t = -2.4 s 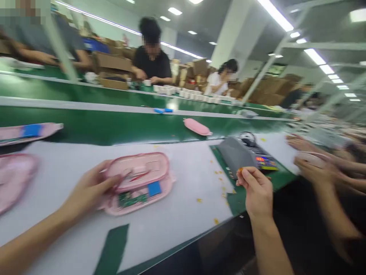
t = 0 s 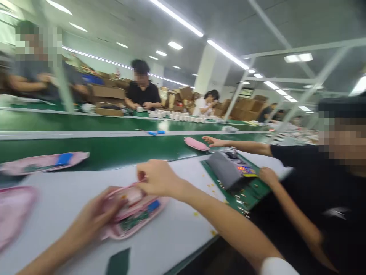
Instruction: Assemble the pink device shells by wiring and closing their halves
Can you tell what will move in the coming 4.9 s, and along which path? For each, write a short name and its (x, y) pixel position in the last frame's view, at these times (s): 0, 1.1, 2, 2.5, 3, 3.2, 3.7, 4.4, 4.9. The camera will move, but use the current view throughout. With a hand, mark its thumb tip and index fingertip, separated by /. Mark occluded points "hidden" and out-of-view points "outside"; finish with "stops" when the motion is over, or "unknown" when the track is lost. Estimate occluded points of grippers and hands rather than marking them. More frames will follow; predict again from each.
pink shell lid with wires: (128, 199) (148, 146) (167, 149) stops
pink shell base with circuit board and battery: (137, 218) (149, 152) (170, 154) stops
pink shell base with circuit board and battery: (46, 162) (65, 167) hidden hidden (124, 225) (114, 233) (139, 226) stops
pink shell lid with wires: (13, 214) (13, 214) hidden hidden hidden outside (117, 199) (156, 192) (162, 192)
left hand: (125, 200)/(125, 198) (71, 157)/(69, 157) unknown
right hand: (134, 187)/(139, 183) (148, 155)/(154, 143) (253, 166)/(252, 164) (252, 166)/(248, 169) (187, 189)/(187, 186) (119, 223)/(122, 206) (134, 189)/(132, 181) (162, 178)/(157, 178) (170, 176)/(164, 177)

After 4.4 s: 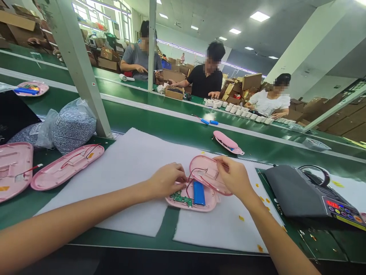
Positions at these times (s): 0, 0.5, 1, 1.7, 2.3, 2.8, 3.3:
pink shell lid with wires: (210, 174) (218, 177) (196, 168) (190, 166) stops
left hand: (184, 183)/(185, 185) (186, 177)/(186, 180) (185, 161)/(187, 164) (185, 164)/(181, 156) (189, 166)/(184, 164) unknown
right hand: (219, 164)/(212, 162) (227, 166)/(219, 164) (207, 158)/(198, 157) (188, 161)/(185, 156) (184, 162)/(181, 156) outside/(356, 236) (346, 224)/(344, 231)

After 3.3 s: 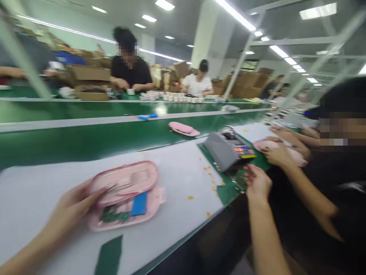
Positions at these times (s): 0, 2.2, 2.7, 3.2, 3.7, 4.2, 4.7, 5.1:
pink shell lid with wires: (125, 183) hidden hidden (116, 181) (97, 183) (86, 183) (81, 183) (91, 183)
small piece of yellow tape: (245, 168) hidden hidden (98, 184) (81, 192) (73, 193) stops
right hand: (246, 164)/(247, 168) (256, 152)/(255, 155) (256, 156)/(250, 164) (225, 165)/(224, 168) (83, 202)/(92, 209) (80, 206)/(87, 212) (82, 201)/(93, 206) (94, 192)/(111, 192)

